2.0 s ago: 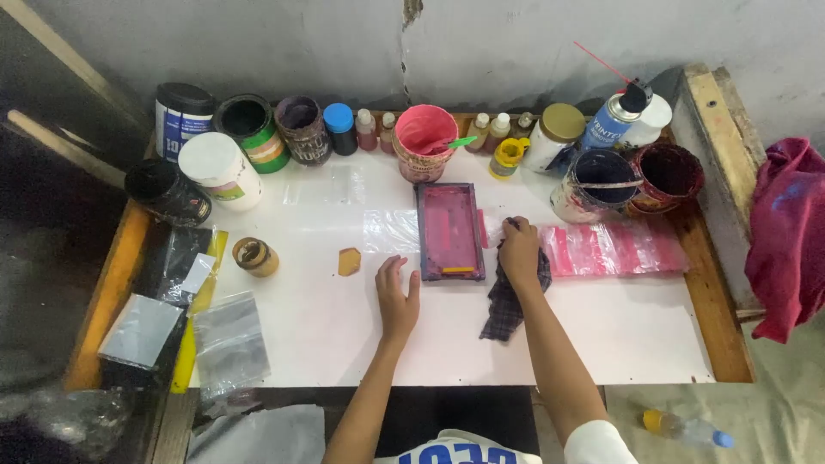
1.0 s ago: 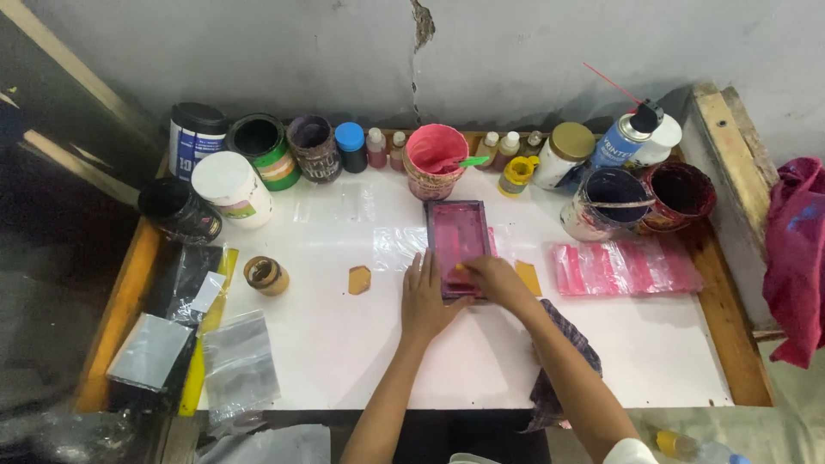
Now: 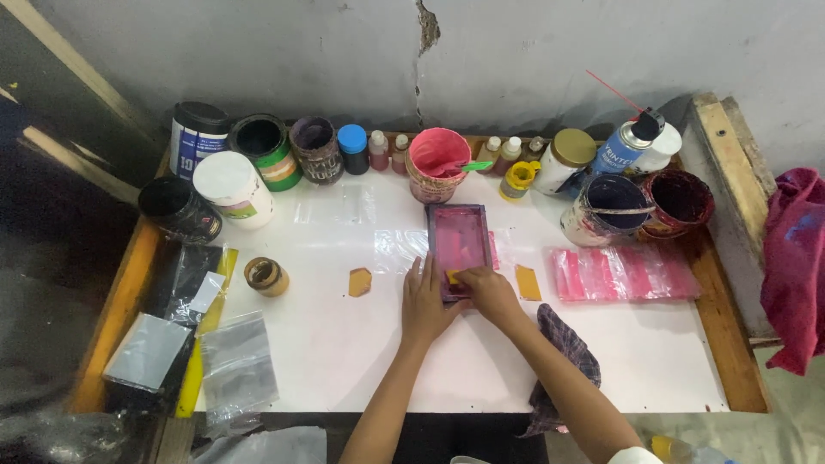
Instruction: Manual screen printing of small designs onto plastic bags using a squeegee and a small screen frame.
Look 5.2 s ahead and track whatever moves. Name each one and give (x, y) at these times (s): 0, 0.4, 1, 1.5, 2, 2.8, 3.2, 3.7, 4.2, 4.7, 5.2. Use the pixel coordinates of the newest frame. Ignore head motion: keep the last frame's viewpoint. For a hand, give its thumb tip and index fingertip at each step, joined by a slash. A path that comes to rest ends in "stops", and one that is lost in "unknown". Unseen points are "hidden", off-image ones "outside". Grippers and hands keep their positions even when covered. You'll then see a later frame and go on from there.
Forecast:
small yellow squeegee: (458, 276) (455, 231) (453, 258) (459, 236) (454, 246) (466, 239) (454, 252) (464, 238) (453, 228) (452, 234) (452, 270)
right hand: (459, 300)/(459, 280) (454, 231)/(450, 228) (462, 260)/(452, 256) (465, 243)/(455, 235) (458, 252)/(451, 246) (465, 242)/(469, 249) (453, 251)/(459, 259) (459, 238)/(466, 250) (448, 231)/(458, 235) (461, 236)/(450, 230) (463, 278)/(451, 271)

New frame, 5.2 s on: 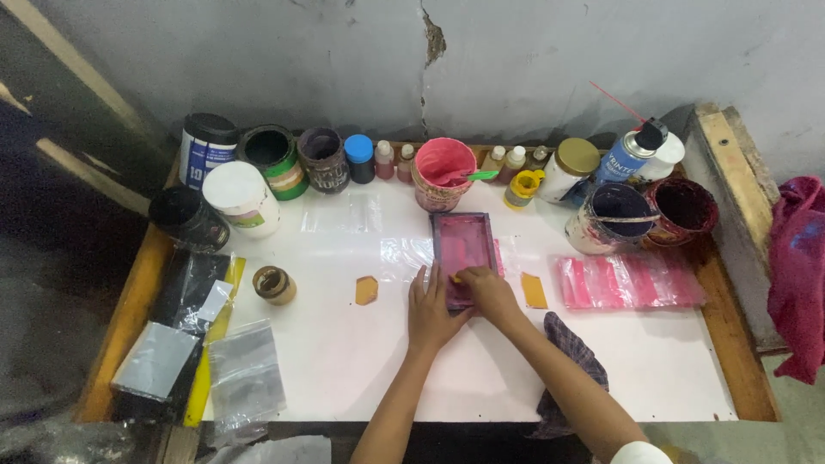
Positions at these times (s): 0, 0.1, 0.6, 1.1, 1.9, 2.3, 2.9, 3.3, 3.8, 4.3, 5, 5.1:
small yellow squeegee: (458, 278) (458, 278) (452, 248) (459, 287) (462, 264) (463, 287) (460, 237) (464, 264) (466, 288) (457, 236) (461, 276) (461, 276)
right hand: (468, 286)/(456, 279) (468, 281)/(456, 275) (462, 252)/(450, 246) (468, 311)/(461, 288) (471, 267)/(459, 262) (471, 296)/(464, 287) (466, 242)/(458, 238) (471, 269)/(461, 265) (471, 304)/(468, 292) (465, 241)/(454, 237) (470, 279)/(459, 277) (471, 279)/(460, 276)

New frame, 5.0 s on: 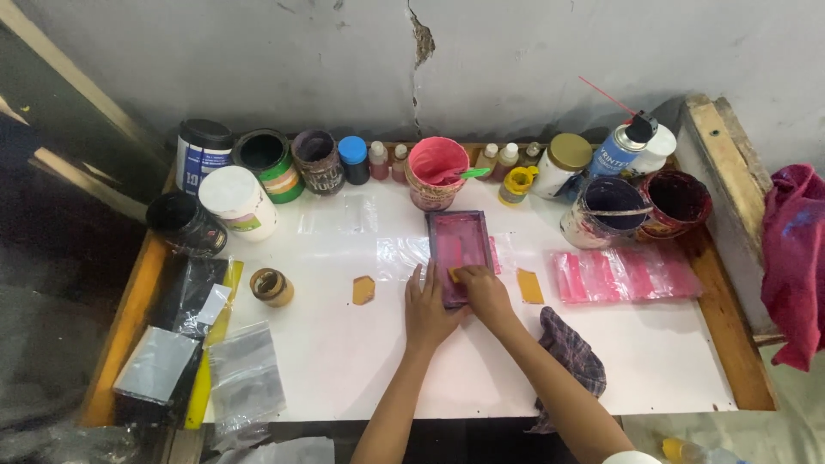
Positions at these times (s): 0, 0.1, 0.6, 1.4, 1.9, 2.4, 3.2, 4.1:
small yellow squeegee: (456, 273) (456, 273) (455, 273) (444, 224) (446, 222) (450, 246) (465, 253) (452, 250)
left hand: (472, 312)/(441, 266) (472, 312)/(440, 265) (440, 269)/(438, 243) stops
right hand: (465, 276)/(455, 275) (466, 276)/(455, 273) (466, 276)/(456, 273) (448, 227)/(441, 225) (452, 223)/(443, 221) (457, 249)/(448, 247) (462, 256)/(466, 261) (449, 255)/(458, 261)

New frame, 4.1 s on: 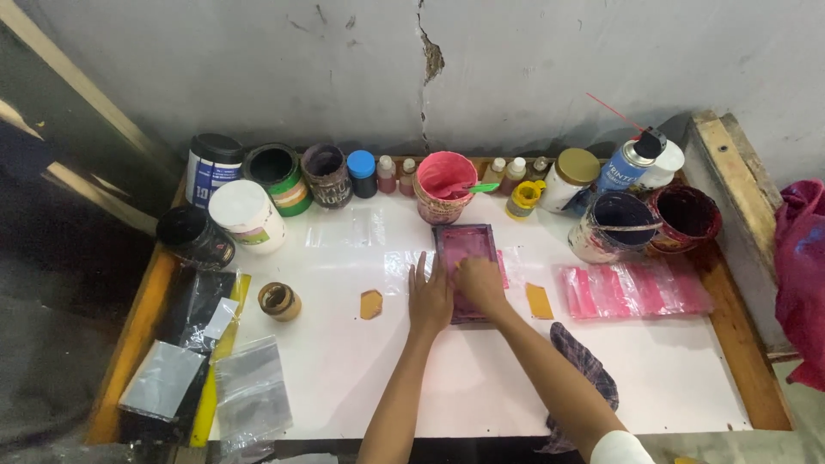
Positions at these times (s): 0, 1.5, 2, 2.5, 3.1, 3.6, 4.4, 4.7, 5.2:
small yellow squeegee: (460, 264) (469, 272) (467, 254) (471, 292) (477, 251) (463, 240) (459, 263) (464, 292) (466, 243)
right hand: (457, 269)/(466, 275) (476, 282)/(470, 279) (475, 257)/(464, 254) (477, 301)/(473, 297) (473, 250)/(480, 259) (456, 245)/(462, 253) (466, 262)/(456, 260) (473, 294)/(464, 293) (468, 249)/(459, 246)

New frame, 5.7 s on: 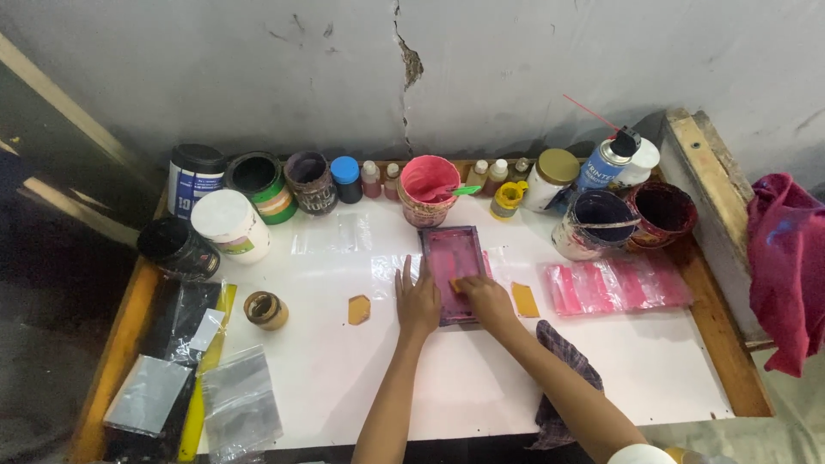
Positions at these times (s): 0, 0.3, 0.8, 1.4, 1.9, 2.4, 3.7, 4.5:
small screen printing frame with pink ink: (455, 275) (455, 274) (457, 276) (455, 275) (456, 273) (458, 272) (458, 271) (415, 276)
small yellow squeegee: (456, 285) (464, 306) (434, 243) (448, 279) (463, 304) (486, 313) (477, 324) (477, 324)
left hand: (433, 286)/(431, 260) (434, 284)/(433, 260) (434, 285)/(435, 262) (436, 285)/(434, 259) (434, 285)/(433, 259) (432, 279)/(426, 261) (433, 287)/(431, 279) (390, 293)/(387, 290)
right hand: (466, 289)/(456, 286) (471, 303)/(462, 304) (444, 247)/(434, 243) (458, 286)/(448, 283) (466, 308)/(453, 307) (457, 314)/(456, 299) (511, 296)/(500, 274) (510, 282)/(512, 271)

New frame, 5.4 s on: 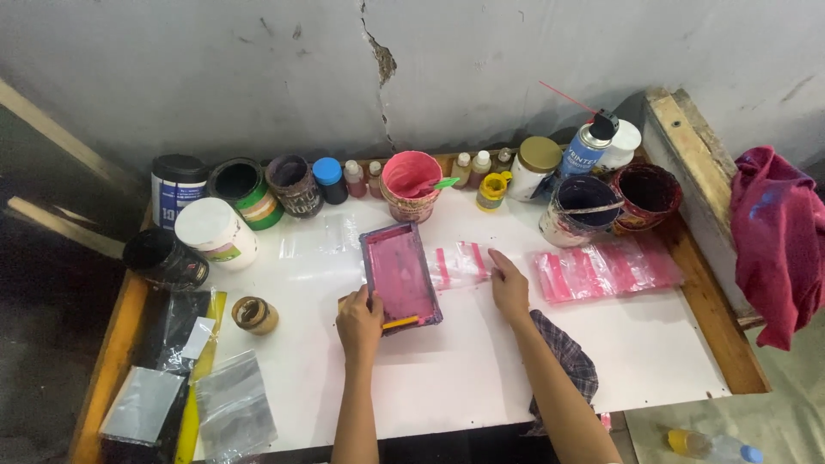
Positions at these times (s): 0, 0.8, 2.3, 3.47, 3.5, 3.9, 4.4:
small screen printing frame with pink ink: (400, 277) (436, 267) stops
small yellow squeegee: (400, 322) (400, 322) (445, 303) (424, 277) (421, 273) (404, 260) (407, 283)
clear plastic bag with pink stripes: (455, 266) (482, 255) stops
left hand: (376, 294)/(373, 291) (413, 283)/(406, 277) (460, 327)/(413, 274) (458, 320)/(415, 274) stops
right hand: (496, 272)/(490, 251) (515, 272)/(510, 250) (452, 317)/(445, 304) (449, 286)/(444, 281) (447, 283)/(443, 278) (436, 266)/(426, 261) (443, 295)/(439, 293)

